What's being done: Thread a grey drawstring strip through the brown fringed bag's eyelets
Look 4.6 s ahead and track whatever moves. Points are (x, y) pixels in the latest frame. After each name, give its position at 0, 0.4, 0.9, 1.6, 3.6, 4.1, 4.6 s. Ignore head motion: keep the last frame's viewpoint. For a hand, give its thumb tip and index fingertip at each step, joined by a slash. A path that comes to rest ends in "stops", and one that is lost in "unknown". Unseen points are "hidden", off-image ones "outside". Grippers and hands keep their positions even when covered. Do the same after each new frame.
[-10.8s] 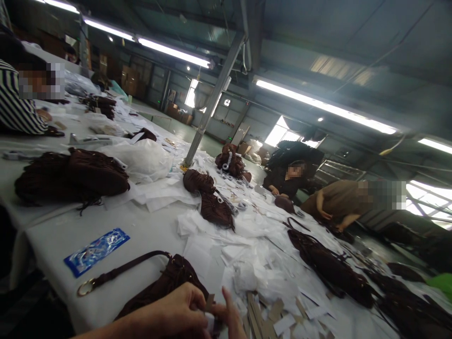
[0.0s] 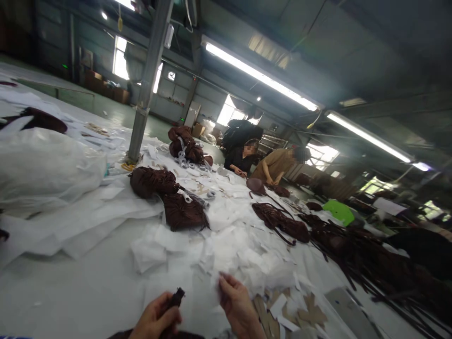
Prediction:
brown strap with gold clasp: (176, 300) outside outside outside outside outside outside
translucent white sleeve: (215, 285) outside outside outside hidden outside outside
left hand: (179, 303)/(178, 310) outside outside outside outside outside outside
right hand: (218, 278)/(215, 275) (249, 337)/outside outside outside unknown

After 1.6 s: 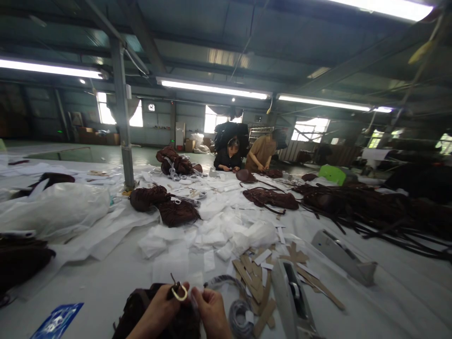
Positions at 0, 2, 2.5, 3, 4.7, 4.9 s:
brown strap with gold clasp: (175, 292) (180, 291) (182, 301) (182, 298) (179, 251) (178, 250)
translucent white sleeve: (196, 295) hidden (211, 279) (206, 279) (184, 245) (182, 244)
left hand: (191, 284)/(182, 304) (189, 293)/(184, 296) (185, 296)/(189, 305) (189, 292)/(186, 307) (174, 259)/(173, 237) (177, 253)/(170, 256)

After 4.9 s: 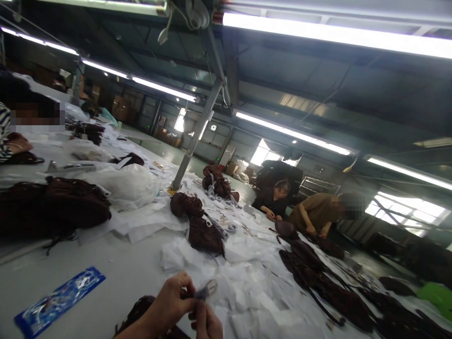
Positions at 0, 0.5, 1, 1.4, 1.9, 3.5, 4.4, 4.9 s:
brown strap with gold clasp: (202, 294) (196, 287) (190, 282) (190, 287) (198, 277) (156, 313) (159, 326) (176, 306)
translucent white sleeve: (208, 289) (202, 280) (198, 274) (203, 279) (209, 265) (168, 300) (170, 315) (192, 292)
left hand: (201, 300)/(193, 297) (194, 300)/(194, 286) (190, 289)/(187, 284) (183, 297)/(187, 302) (199, 276)/(198, 294) (149, 336)/(153, 309) (150, 316)/(151, 335) (151, 287)/(154, 275)
right hand: (203, 298)/(190, 311) (204, 288)/(198, 294) (192, 286)/(189, 292) (201, 277)/(195, 291) (198, 269)/(195, 285) (147, 314)/(146, 317) (190, 286)/(181, 288) (188, 293)/(186, 287)

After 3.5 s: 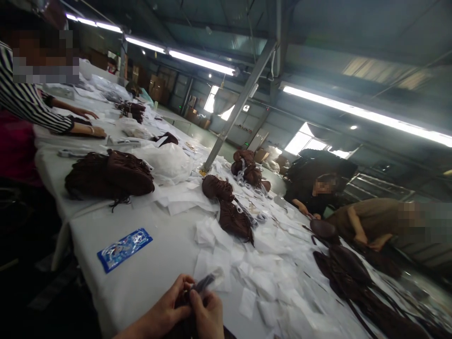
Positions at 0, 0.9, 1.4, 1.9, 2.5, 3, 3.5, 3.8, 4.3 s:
brown strap with gold clasp: (198, 288) (201, 301) (215, 287) (225, 292) (230, 302) (227, 310) (223, 293) (218, 282) (214, 286)
translucent white sleeve: (208, 281) (210, 294) (230, 279) (233, 292) (235, 302) (229, 310) (226, 293) (220, 282) (216, 285)
left hand: (193, 307)/(195, 284) (193, 289)/(193, 304) (193, 264)/(194, 253) (226, 290)/(224, 296) (220, 299)/(208, 310) (221, 308)/(210, 316) (221, 298)/(216, 306) (217, 280)/(214, 289) (215, 272)/(209, 281)
right hand: (191, 288)/(188, 288) (230, 274)/(219, 272) (228, 280)/(222, 272) (242, 296)/(228, 302) (262, 296)/(251, 310) (243, 283)/(235, 308) (248, 277)/(236, 282) (239, 276)/(223, 268) (216, 285)/(211, 281)

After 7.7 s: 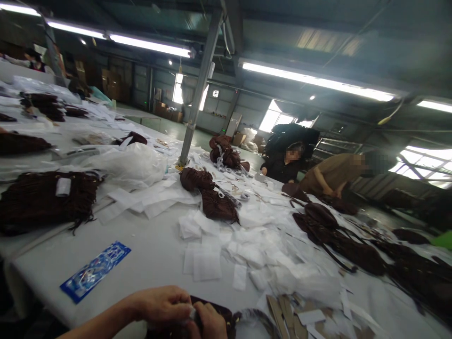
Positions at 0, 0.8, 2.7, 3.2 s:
brown strap with gold clasp: (191, 314) (184, 315) (190, 283) (188, 278)
translucent white sleeve: (191, 314) (184, 314) (192, 281) (190, 277)
cardboard strip: hidden hidden (287, 310) (259, 284)
left hand: (192, 310)/(187, 321) (190, 316)/(185, 330) (191, 271)/(196, 286) (191, 264)/(194, 279)

